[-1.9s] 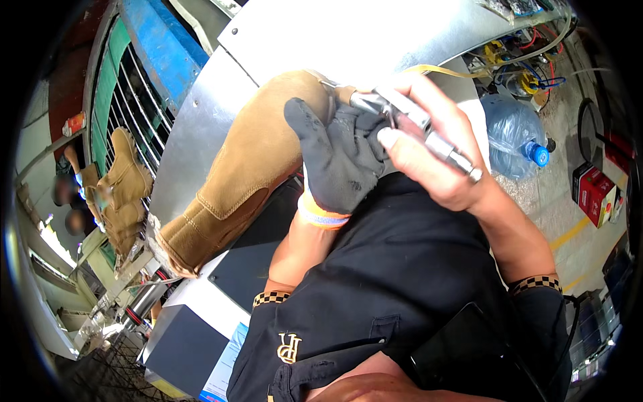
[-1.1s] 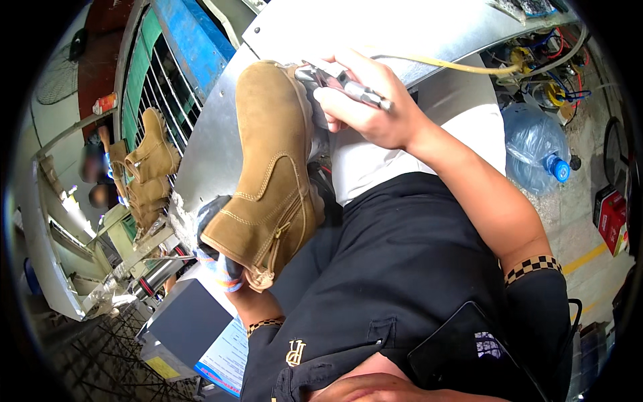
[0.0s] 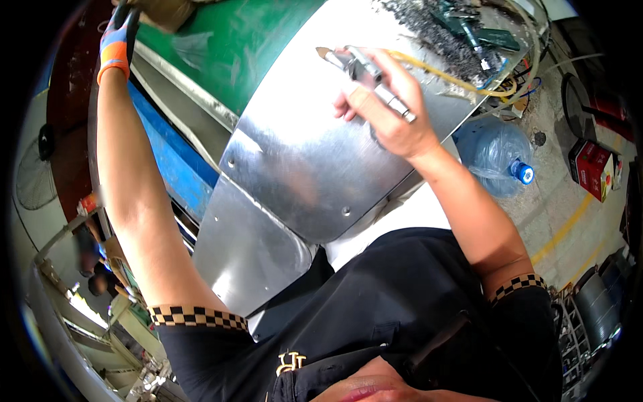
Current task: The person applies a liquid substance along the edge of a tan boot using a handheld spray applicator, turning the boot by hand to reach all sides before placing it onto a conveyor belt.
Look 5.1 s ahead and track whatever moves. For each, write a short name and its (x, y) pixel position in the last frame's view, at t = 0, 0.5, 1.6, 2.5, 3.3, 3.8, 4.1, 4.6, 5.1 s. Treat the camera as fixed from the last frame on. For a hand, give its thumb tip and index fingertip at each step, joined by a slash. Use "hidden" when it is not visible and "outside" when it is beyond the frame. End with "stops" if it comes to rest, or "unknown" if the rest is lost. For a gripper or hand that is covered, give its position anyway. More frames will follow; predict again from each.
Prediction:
metal spray applicator with yellow hose: (367, 76) (381, 63) (466, 91) (283, 373) (318, 245) (338, 237) (332, 233) (299, 233) (315, 250)
tan suede boot: (168, 263) (160, 249) (229, 307) (259, 324) (231, 287) (224, 257) (216, 244) (212, 241) (240, 252)
left hand: (133, 13)/(124, 7) (133, 256)/(135, 262) (287, 258)/(256, 233) (163, 319)/(100, 280) (137, 313)/(133, 242) (132, 290)/(139, 237) (149, 267)/(153, 229) (212, 295)/(217, 273) (267, 307)/(288, 282)
right hand: (350, 86)/(340, 55) (369, 72)/(354, 84) (455, 96)/(458, 58) (274, 374)/(219, 388) (318, 262)/(279, 238) (337, 256)/(307, 226) (327, 248)/(301, 221) (291, 246)/(274, 220) (308, 259)/(289, 233)

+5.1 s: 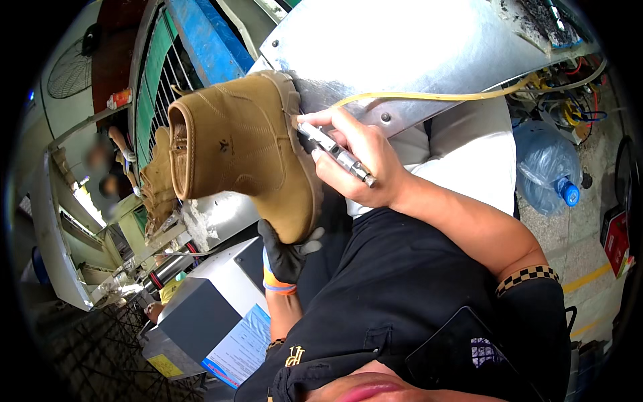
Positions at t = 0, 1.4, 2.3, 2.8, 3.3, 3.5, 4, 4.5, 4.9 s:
metal spray applicator with yellow hose: (335, 151) (443, 148) (472, 143) outside outside outside outside outside (512, 2)
tan suede boot: (251, 151) (278, 146) (284, 157) (279, 155) outside outside hidden hidden hidden
tan suede boot: (158, 169) (158, 169) (158, 169) (158, 169) (158, 169) (158, 169) (174, 157) (164, 157) (242, 163)
left hand: (258, 220)/(292, 203) (321, 159)/(408, 143) (322, 199)/(313, 153) (196, 188)/(196, 163) unknown
right hand: (323, 158)/(311, 123) (419, 169)/(397, 134) (456, 160)/(437, 112) outside outside outside outside outside outside

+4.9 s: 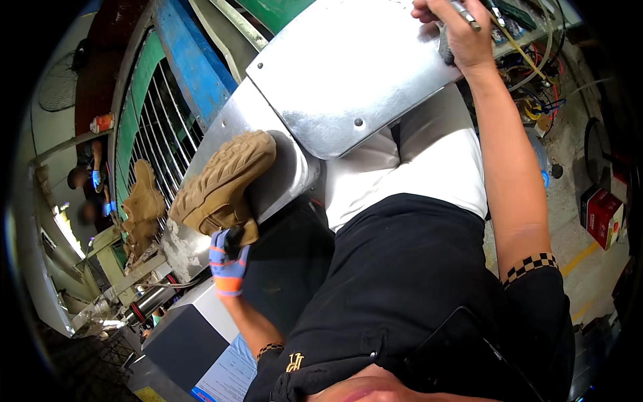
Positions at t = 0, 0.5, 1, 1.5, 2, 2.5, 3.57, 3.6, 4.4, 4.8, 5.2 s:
metal spray applicator with yellow hose: (458, 12) (482, 52) (387, 83) (218, 37) (314, 92) (338, 131) (301, 133) (301, 134) (322, 161) (366, 144) (376, 126)
tan suede boot: (223, 186) (232, 196) (231, 144) (235, 146) (220, 121) (215, 131) (212, 162) (212, 163) (238, 157) (245, 167) (253, 168)
left hand: (241, 245)/(226, 228) (242, 150)/(211, 116) (130, 145)/(90, 112) (130, 85)/(108, 53) (125, 97)/(152, 40) (138, 97)/(165, 65) (199, 214)/(215, 197) (204, 216)/(221, 201) (257, 210)/(311, 191) (276, 185)/(346, 169) (277, 152)/(363, 129)
right hand: outside (476, 54)/(476, 24) (351, 116)/(301, 44) (207, 72)/(160, 18) (299, 108)/(271, 70) (330, 143)/(306, 110) (290, 142)/(283, 114) (290, 144)/(283, 115) (316, 170)/(300, 148) (353, 162)/(335, 145) (358, 148)/(343, 124)

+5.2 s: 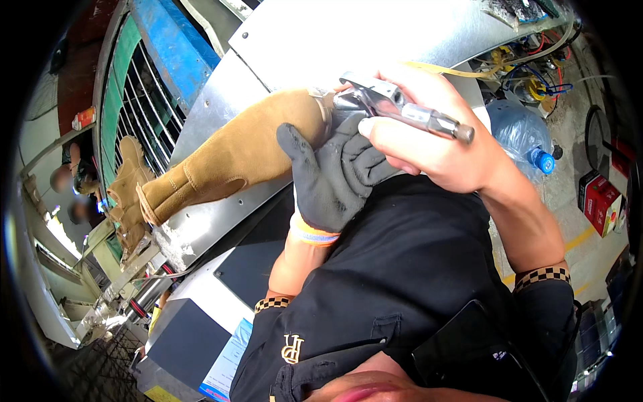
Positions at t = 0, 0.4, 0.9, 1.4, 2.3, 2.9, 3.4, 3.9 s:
metal spray applicator with yellow hose: (392, 104) (362, 140) outside outside outside outside outside (523, 17)
tan suede boot: (241, 151) (240, 168) (244, 165) (183, 57) hidden hidden hidden hidden
tan suede boot: (130, 176) (130, 176) (130, 176) (136, 174) (138, 173) (131, 172) (204, 189) (191, 225)
left hand: (268, 134)/(370, 104) (298, 114)/(349, 79) (183, 239)/(165, 213) (127, 90)/(119, 73) (112, 160)/(98, 177) (126, 191)/(124, 196) (235, 236)/(202, 220) (164, 188)/(115, 188)
right hand: (371, 130)/(349, 100) (362, 143)/(338, 103) outside outside outside outside outside (507, 15)/outside

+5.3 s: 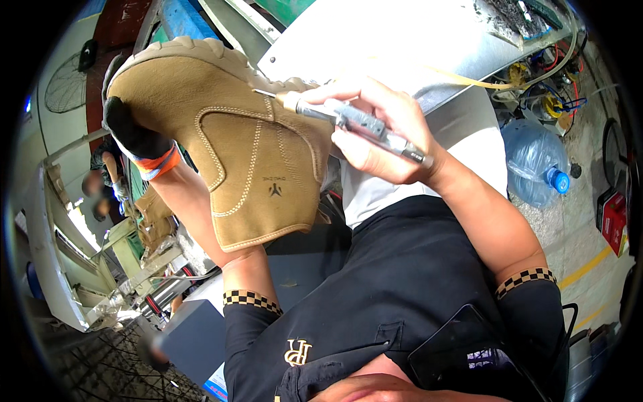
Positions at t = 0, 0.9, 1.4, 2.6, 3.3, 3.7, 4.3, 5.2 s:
metal spray applicator with yellow hose: (354, 122) (346, 139) (328, 152) (403, 144) (434, 70) (427, 89) (373, 148) (433, 4)
tan suede boot: (231, 136) (237, 150) (238, 171) (271, 180) (274, 187) (275, 194) (275, 195) outside
left hand: (99, 107)/(159, 32) (198, 180)/(201, 155) (237, 230)/(253, 214) (294, 162)/(385, 134) (193, 298)/(173, 268) (223, 251)/(209, 226) (217, 238)/(213, 222) outside
right hand: (346, 142)/(311, 101) (331, 150)/(313, 115) (318, 158)/(303, 122) (386, 166)/(366, 135) (416, 83)/(397, 56) (406, 104)/(392, 74) (367, 158)/(345, 123) (420, 14)/outside

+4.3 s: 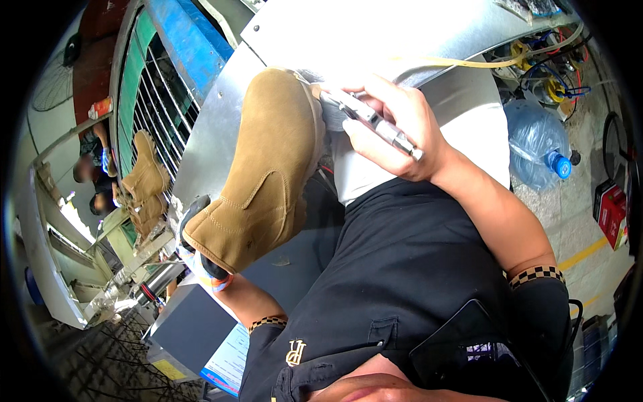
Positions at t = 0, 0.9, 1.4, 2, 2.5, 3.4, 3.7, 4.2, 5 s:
metal spray applicator with yellow hose: (367, 117) outside outside outside outside outside outside outside (165, 39)
tan suede boot: (261, 171) outside hidden hidden hidden hidden hidden hidden hidden
tan suede boot: (145, 172) (145, 172) (145, 172) (145, 172) (145, 172) (152, 155) (169, 163) (239, 161) (89, 214)
right hand: (360, 128)/(335, 90) outside outside outside outside (240, 4)/outside outside outside (154, 117)/(91, 62)

